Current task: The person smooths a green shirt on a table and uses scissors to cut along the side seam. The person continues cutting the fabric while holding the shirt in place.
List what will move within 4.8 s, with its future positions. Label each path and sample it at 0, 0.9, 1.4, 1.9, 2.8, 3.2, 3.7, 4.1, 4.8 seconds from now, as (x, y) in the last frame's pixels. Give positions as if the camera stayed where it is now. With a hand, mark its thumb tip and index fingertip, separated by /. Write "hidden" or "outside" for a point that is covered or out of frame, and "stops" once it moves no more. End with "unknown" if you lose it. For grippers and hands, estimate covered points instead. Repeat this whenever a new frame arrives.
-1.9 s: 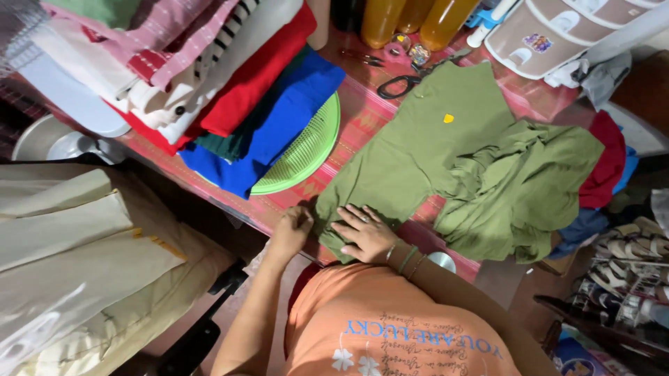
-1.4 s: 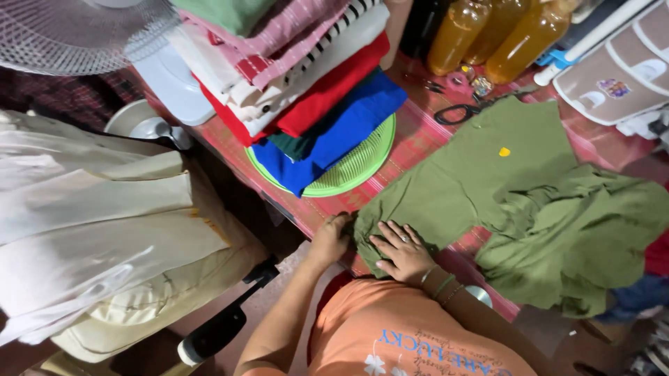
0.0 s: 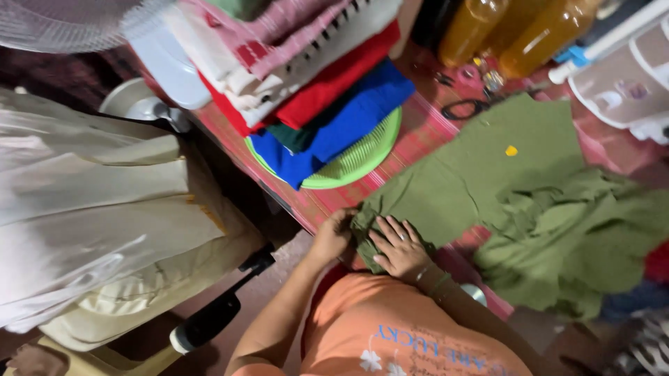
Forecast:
large scissors with pink and black handles: (485, 98) (485, 98) (485, 98) (492, 98) (494, 91) (539, 76) (610, 114) (627, 112) (514, 225)
left hand: (351, 232)/(360, 212) (347, 221)/(347, 216) (450, 195)/(455, 175) (453, 201)/(461, 175) (454, 198)/(464, 169) (457, 200)/(463, 175) (454, 203)/(460, 178) stops
right hand: (373, 257)/(367, 231) (374, 261)/(365, 238) (393, 255)/(389, 251) (455, 118)/(456, 103) (468, 94)/(464, 85) (555, 76)/(563, 55) (667, 88)/outside outside (504, 264)/(502, 257)

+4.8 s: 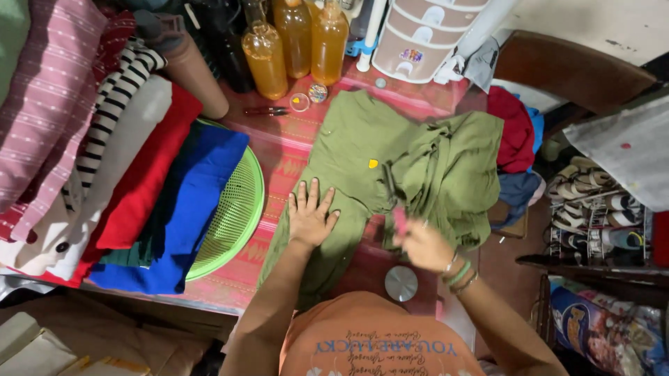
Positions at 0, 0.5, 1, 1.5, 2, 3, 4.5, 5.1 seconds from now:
large scissors with pink and black handles: (395, 201) (384, 216) (383, 211) (392, 218) (398, 217) stops
left hand: (339, 213)/(333, 189) (343, 215)/(334, 190) (323, 248)/(311, 221) (308, 264)/(294, 238) (315, 267)/(295, 238) stops
right hand: (402, 239)/(399, 233) (390, 270)/(385, 270) (375, 254)/(383, 237) (395, 253)/(401, 243) (396, 248)/(404, 239) (399, 246)/(402, 235) (401, 248)/(413, 246) (398, 245)/(410, 243)

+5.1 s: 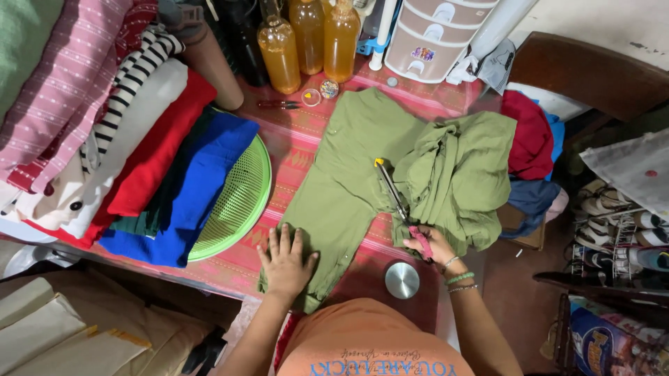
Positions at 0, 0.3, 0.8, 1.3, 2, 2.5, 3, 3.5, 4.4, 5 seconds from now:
large scissors with pink and black handles: (403, 214) (401, 214) (401, 216) (412, 238) (410, 195) (401, 184) (401, 184) (401, 184) (401, 184) (410, 196)
left hand: (318, 256)/(300, 231) (363, 240)/(358, 214) (375, 236)/(373, 210) (366, 230)/(371, 214) (373, 229)/(376, 208) (370, 222)/(370, 196) (371, 223)/(367, 193) (371, 223)/(365, 192) (371, 224)/(360, 190) (371, 229)/(365, 201)
right hand: (401, 242)/(413, 240) (401, 242)/(412, 239) (398, 242)/(407, 239) (416, 271)/(422, 262) (417, 233)/(424, 222) (385, 213)/(387, 212) (392, 212)/(391, 212) (380, 203)/(381, 197) (370, 202)/(373, 201) (411, 232)/(414, 223)

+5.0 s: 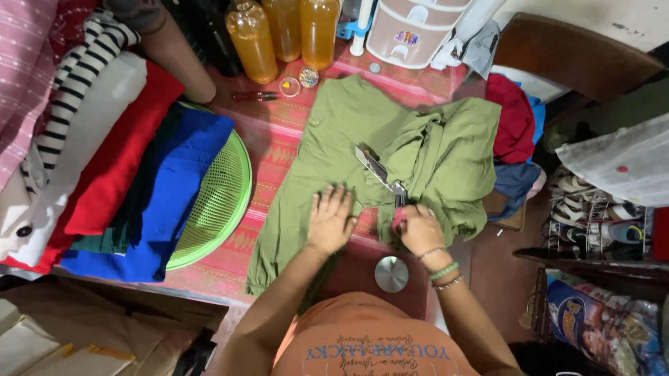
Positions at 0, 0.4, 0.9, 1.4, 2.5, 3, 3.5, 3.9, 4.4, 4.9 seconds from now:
large scissors with pink and black handles: (396, 190) (399, 195) (407, 233) (405, 266) (388, 233) (383, 231) (383, 233) (379, 229) stops
left hand: (357, 222)/(350, 194) (356, 222)/(353, 216) stops
right hand: (398, 223)/(400, 214) (406, 226)/(413, 220) (416, 261)/(421, 251) (412, 296)/(420, 288) (397, 260)/(412, 260) (396, 258)/(413, 259) (397, 262)/(413, 263) (392, 259)/(408, 258) (395, 254)/(408, 259) (398, 249)/(410, 258)

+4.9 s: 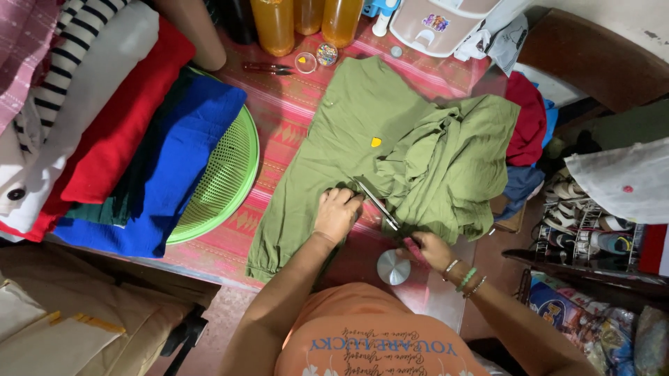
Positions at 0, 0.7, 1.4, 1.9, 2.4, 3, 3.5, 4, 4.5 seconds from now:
large scissors with pink and black handles: (391, 221) (380, 205) (383, 205) (370, 190) (368, 189) (352, 175) (356, 175) (341, 160) (337, 156)
left hand: (357, 205)/(361, 201) (358, 213)/(361, 201) (351, 196)/(349, 193) (349, 193)/(336, 168) (350, 194)/(335, 166) stops
right hand: (403, 242)/(413, 251) (383, 235)/(403, 236) (390, 240)/(407, 233) (377, 221)/(390, 217) (374, 218)/(392, 216) (357, 201)/(375, 198) (364, 206)/(384, 198) (343, 182)/(360, 183) (345, 182)/(363, 177)

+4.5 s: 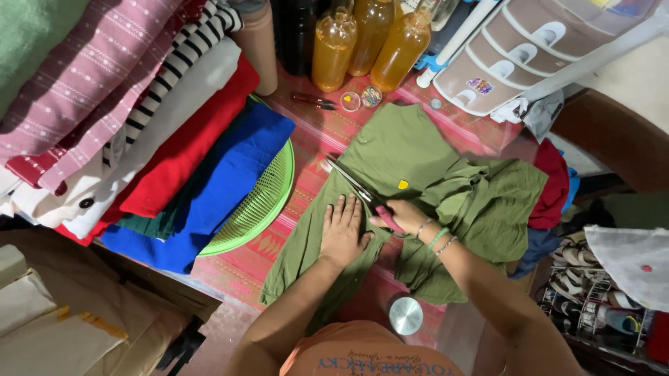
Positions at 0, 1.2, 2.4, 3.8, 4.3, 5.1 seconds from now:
olive green shirt: (420, 203) (420, 203) (436, 196) (430, 200) stops
large scissors with pink and black handles: (366, 196) (425, 298) (478, 205) (484, 261) (469, 292) (457, 330)
olive green sleeve piece: hidden (306, 259) (309, 247) (310, 165) (318, 170) (320, 170)
left hand: (373, 237)/(359, 201) (337, 224)/(321, 196) (383, 218)/(377, 201) (334, 193)/(333, 158) (359, 205)/(339, 185) (346, 230)/(335, 208)
right hand: (371, 224)/(387, 220) (417, 332)/(430, 333) (470, 224)/(470, 234) (470, 291)/(478, 282) (460, 323)/(460, 315) (453, 360)/(450, 359)

